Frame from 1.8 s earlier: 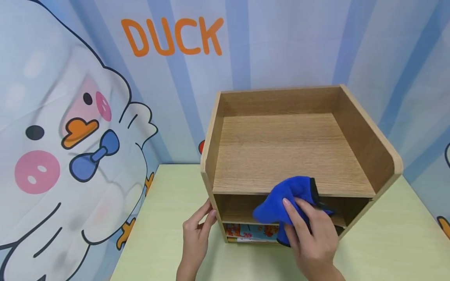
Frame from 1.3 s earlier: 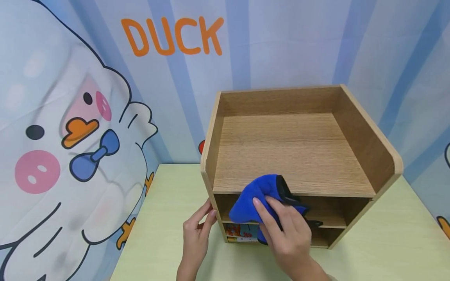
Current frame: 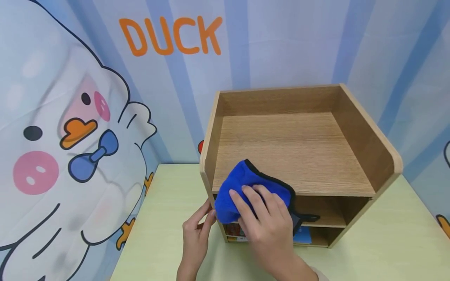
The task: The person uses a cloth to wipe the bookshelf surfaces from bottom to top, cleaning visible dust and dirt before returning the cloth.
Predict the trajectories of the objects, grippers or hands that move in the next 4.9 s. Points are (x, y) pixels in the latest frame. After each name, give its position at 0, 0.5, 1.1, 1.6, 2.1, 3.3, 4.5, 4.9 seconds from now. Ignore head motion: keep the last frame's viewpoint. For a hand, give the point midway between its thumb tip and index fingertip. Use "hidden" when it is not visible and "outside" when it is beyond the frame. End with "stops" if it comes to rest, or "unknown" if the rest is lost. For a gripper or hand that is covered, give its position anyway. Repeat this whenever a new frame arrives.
blue cleaning cloth with black trim: (253, 195) (311, 196) (355, 191) (353, 192) (346, 188) (327, 185) (282, 182) (265, 182)
right hand: (233, 195) (285, 193) (333, 184) (334, 181) (327, 174) (306, 176) (269, 180) (253, 183)

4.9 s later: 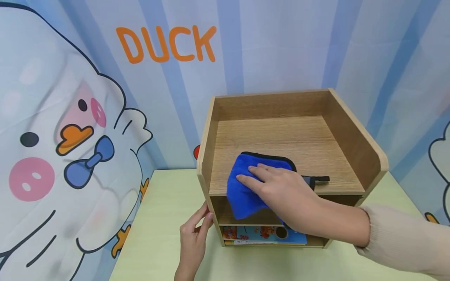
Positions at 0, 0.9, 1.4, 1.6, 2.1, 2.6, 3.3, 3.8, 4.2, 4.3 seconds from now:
blue cleaning cloth with black trim: (260, 183) (239, 184) (241, 183) (247, 182) (271, 177) (302, 171) (323, 168) (330, 165) stops
right hand: (248, 184) (231, 186) (235, 184) (240, 183) (258, 180) (282, 177) (300, 169) (311, 170) (304, 165) (303, 165)

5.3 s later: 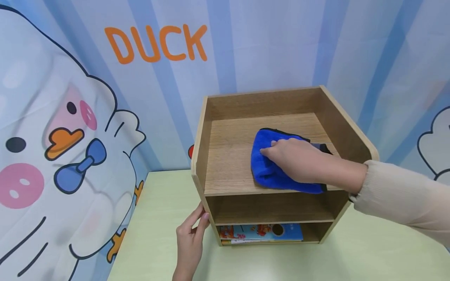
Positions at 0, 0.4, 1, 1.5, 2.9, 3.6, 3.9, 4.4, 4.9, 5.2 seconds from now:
blue cleaning cloth with black trim: (285, 160) (266, 159) (250, 161) (239, 161) (287, 153) (315, 149) (315, 148) (313, 145) (305, 142) (294, 140)
right hand: (263, 154) (247, 156) (233, 158) (222, 159) (265, 152) (295, 152) (295, 150) (292, 147) (283, 143) (274, 142)

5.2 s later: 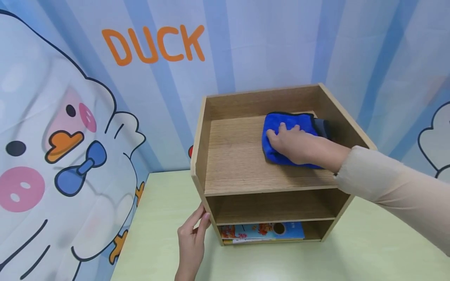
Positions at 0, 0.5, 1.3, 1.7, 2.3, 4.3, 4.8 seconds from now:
blue cleaning cloth with black trim: (292, 139) (269, 139) (243, 141) (236, 142) (238, 143) (300, 128) (299, 127)
right hand: (272, 141) (251, 140) (228, 144) (221, 146) (223, 145) (283, 125) (284, 126)

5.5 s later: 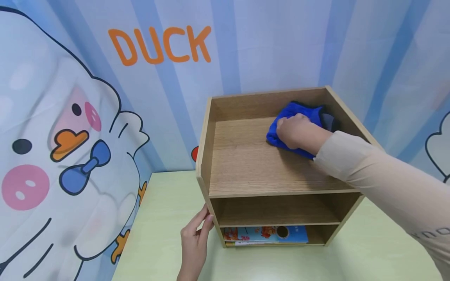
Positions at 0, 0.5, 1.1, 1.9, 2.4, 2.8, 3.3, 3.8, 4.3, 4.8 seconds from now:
blue cleaning cloth with black trim: (297, 129) (279, 129) (248, 131) (241, 134) (239, 135) (237, 135) (233, 135) (227, 133) (225, 131) (226, 136)
right hand: (280, 131) (261, 133) (233, 134) (226, 135) (226, 136) (226, 129) (224, 123) (222, 114) (219, 116) (219, 122)

